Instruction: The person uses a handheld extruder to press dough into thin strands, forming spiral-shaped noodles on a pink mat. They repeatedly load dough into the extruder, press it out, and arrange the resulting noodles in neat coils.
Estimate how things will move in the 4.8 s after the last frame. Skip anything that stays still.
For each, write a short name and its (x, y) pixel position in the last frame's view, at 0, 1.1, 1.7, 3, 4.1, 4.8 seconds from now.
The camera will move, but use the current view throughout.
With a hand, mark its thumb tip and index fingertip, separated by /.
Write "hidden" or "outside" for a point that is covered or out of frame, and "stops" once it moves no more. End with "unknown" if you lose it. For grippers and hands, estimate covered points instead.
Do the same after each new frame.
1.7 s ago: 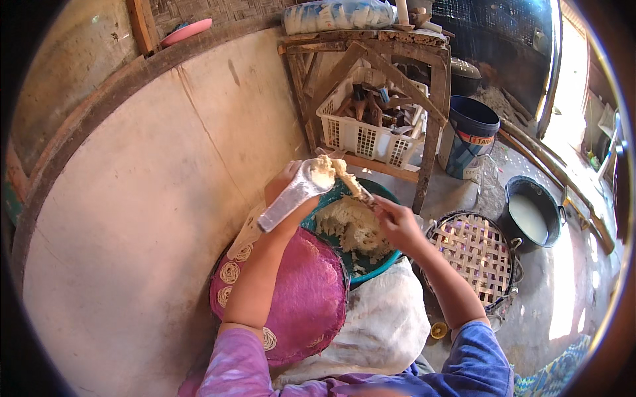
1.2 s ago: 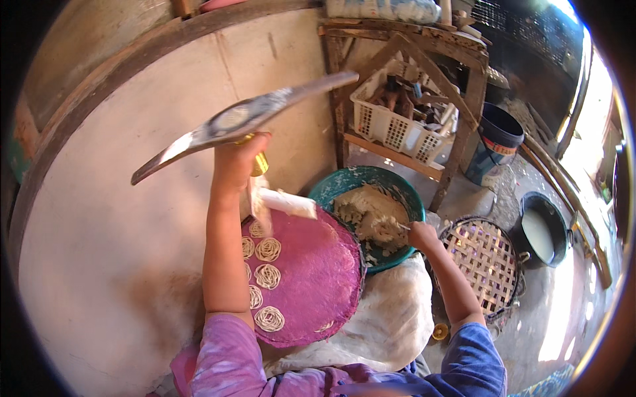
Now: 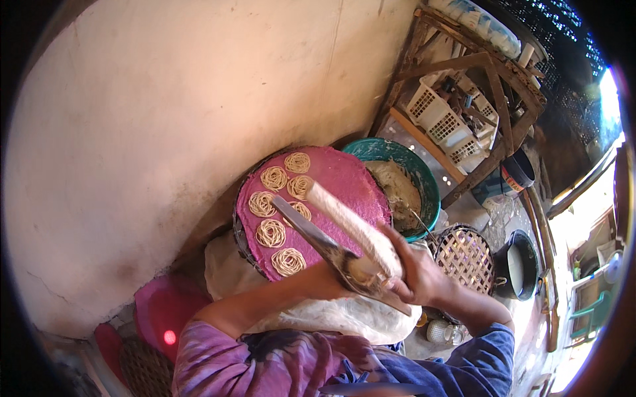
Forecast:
brass extruder barrel with dark wooden handles: (348, 270) (348, 248) (351, 249) (380, 237) (374, 232) (326, 216)
wooden T-shaped plunger: (368, 243) (361, 230) (364, 232) (393, 219) (383, 213) (335, 200)
left hand: (367, 291)/(381, 267) (259, 160)/(281, 171) (269, 169)/(289, 183) (299, 153)/(320, 166) (290, 160)/(304, 176) (245, 148)/(262, 160)
right hand: (379, 287)/(387, 222) (395, 235)/(384, 266) (403, 232)/(380, 260) (423, 222)/(417, 255) (396, 234)/(374, 245) (363, 204)/(369, 235)

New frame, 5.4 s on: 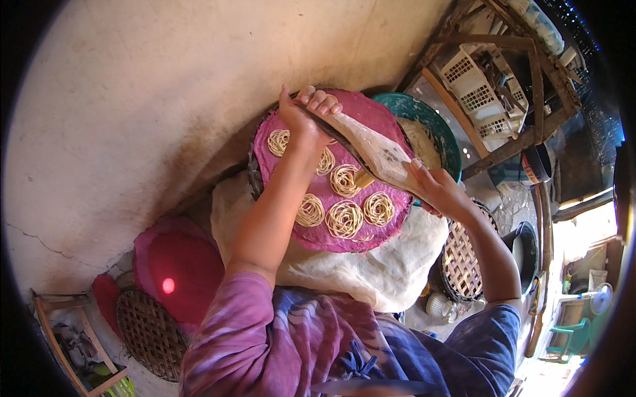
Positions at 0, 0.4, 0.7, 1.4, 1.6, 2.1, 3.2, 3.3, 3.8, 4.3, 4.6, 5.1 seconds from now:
brass extruder barrel with dark wooden handles: (370, 171) (367, 171) (354, 158) (278, 256) (364, 266) (426, 160) (452, 75) (455, 84) (448, 117) (457, 128) (471, 119) (471, 118)
wooden T-shaped plunger: (386, 156) (376, 150) (364, 136) (341, 262) (358, 241) (488, 173) hidden hidden (432, 71) (427, 77) stops
dough spatula with wooden handle: (441, 188) (441, 188) (441, 188) (441, 188) (441, 188) hidden (446, 175) (436, 158) (417, 159) (517, 167) (519, 145) (527, 143)
left hand: (284, 86)/(302, 101) (285, 87)/(294, 105) (263, 76)/(272, 96) (377, 263)/(375, 245) (377, 241)/(377, 231) (412, 179)/(408, 171) (466, 95)/(470, 77) (466, 100)/(468, 81) (447, 113)/(454, 101) (456, 129)/(456, 118) (473, 124)/(474, 114) (471, 119)/(475, 109)
right hand: (412, 165)/(419, 201) (412, 145)/(373, 168) (366, 175)/(358, 168) (392, 250)/(369, 218) (375, 186)/(357, 182) (494, 118)/(506, 91) (434, 179)/(433, 181) (429, 172)/(428, 173) (405, 174)/(407, 176) (514, 190)/(510, 190) (497, 152)/(498, 146) (513, 162)/(514, 147)

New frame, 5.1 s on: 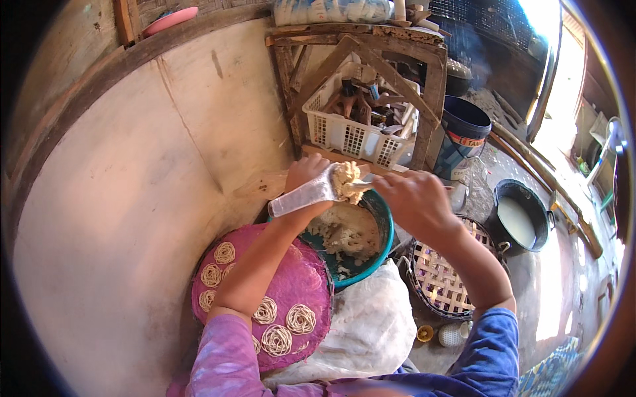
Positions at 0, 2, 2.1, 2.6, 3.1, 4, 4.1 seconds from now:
brass extruder barrel with dark wooden handles: (333, 184) (312, 169) (296, 168) (182, 197) (251, 309) (280, 361) (308, 354)
wooden T-shaped plunger: (260, 187) hidden hidden (273, 266) (335, 286) (321, 335) (348, 321)
dough spatula with wooden handle: (368, 185) (350, 211) (344, 224) hidden hidden (311, 287) (311, 287)
left hand: (335, 184)/(329, 173) (318, 169)/(310, 162) (304, 166)/(298, 160) (195, 221)/(193, 214) (259, 312)/(249, 293) (272, 380)/(279, 363) (232, 350)/(225, 337)
right hand: (395, 195)/(383, 180) (358, 225)/(352, 211) (355, 230)/(346, 224) (339, 235)/(322, 246) (333, 302)/(326, 265) (351, 361)/(314, 368) (369, 347)/(322, 360)

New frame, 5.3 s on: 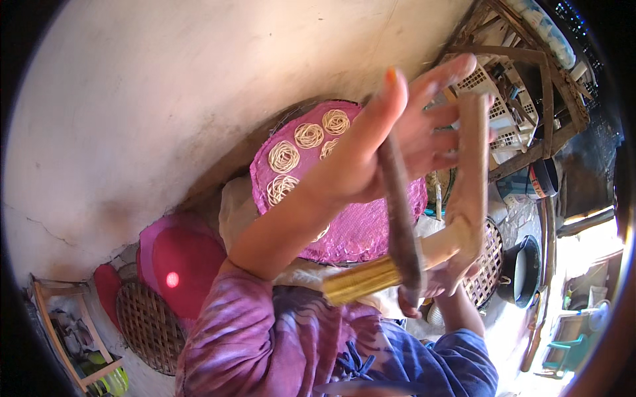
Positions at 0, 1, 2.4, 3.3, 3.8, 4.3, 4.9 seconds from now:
brass extruder barrel with dark wooden handles: (399, 266) (378, 193) (375, 167) (406, 187) (410, 196) (413, 179) (419, 163)
wooden T-shaped plunger: (465, 228) (405, 171) (397, 149) (425, 168) (430, 180) (430, 161) (430, 142)
left hand: (379, 92)/(437, 91) (302, 84)/(336, 86) (307, 68)/(327, 75) (352, 93)/(367, 100) (361, 96)/(368, 103) (367, 83)/(373, 91) (367, 74)/(373, 78)
right hand: (487, 263)/(405, 268) (442, 218)/(421, 233) (432, 178)/(423, 201) (457, 192)/(437, 219) (462, 201)/(450, 233) (457, 183)/(438, 211) (458, 160)/(456, 199)

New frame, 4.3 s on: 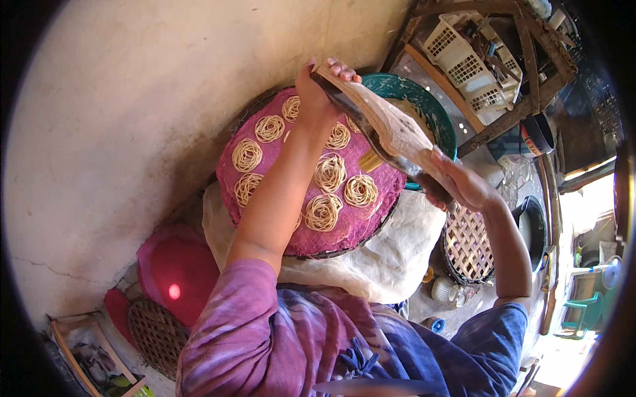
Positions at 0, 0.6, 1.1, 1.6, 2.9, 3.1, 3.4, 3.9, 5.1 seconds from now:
brass extruder barrel with dark wooden handles: (383, 154) (388, 136) (395, 155) (380, 138) (200, 284) (203, 278) hidden hidden hidden
wooden T-shaped plunger: (399, 132) (396, 111) (405, 131) (387, 112) (206, 279) (210, 282) hidden hidden hidden
round pink mat: (311, 172) (311, 172) (311, 172) (311, 172) (311, 172) (311, 172) (311, 172) (311, 172) (478, 234)
left hand: (318, 62)/(325, 69) (318, 53)/(323, 56) (332, 66)/(334, 75) (302, 63)/(303, 73) (173, 229)/(188, 245) (185, 229)/(189, 236) (198, 202)/(202, 197) (219, 186)/(215, 189) (467, 197)/(462, 195)
right hand: (433, 152)/(418, 185) (430, 126)/(436, 170) (445, 140)/(428, 173) (406, 144)/(384, 151) (332, 201)/(325, 197) (353, 203)/(340, 197) (409, 143)/(406, 142) (399, 150)/(401, 151) (510, 257)/(509, 259)

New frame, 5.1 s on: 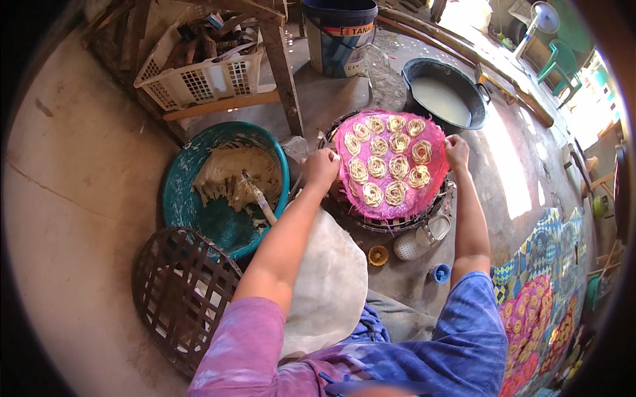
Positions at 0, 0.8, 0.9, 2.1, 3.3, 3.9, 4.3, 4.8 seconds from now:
dark woven bamboo tray: (189, 298) (199, 303) (199, 303) (204, 304) (200, 311) (198, 311) (200, 306) (202, 298)
small yellow cup: (378, 256) (372, 261) (373, 262) (388, 216) stops
small pink cup: hidden hidden hidden (420, 260) (432, 138) (432, 144) stops
small blue cup: (439, 273) (439, 273) (439, 273) (430, 254) (439, 137) (441, 161) (426, 204) (446, 252)
small blue cup: hidden hidden hidden (431, 255) (440, 140) (441, 164) (426, 207) (425, 200)
left hand: (337, 158)/(333, 160) (191, 270)/(188, 257) (182, 284)/(179, 272) (177, 301)/(175, 295) (175, 304)/(174, 301) (174, 303)/(173, 300) (175, 301)/(174, 296) (177, 297)/(175, 292)
right hand: (445, 140)/(447, 141) (380, 255)/(381, 250) (383, 253)/(381, 249) (440, 250)/(436, 246) (446, 143)/(446, 146) (449, 165)/(448, 167) (433, 205)/(437, 201) (458, 237)/(463, 238)

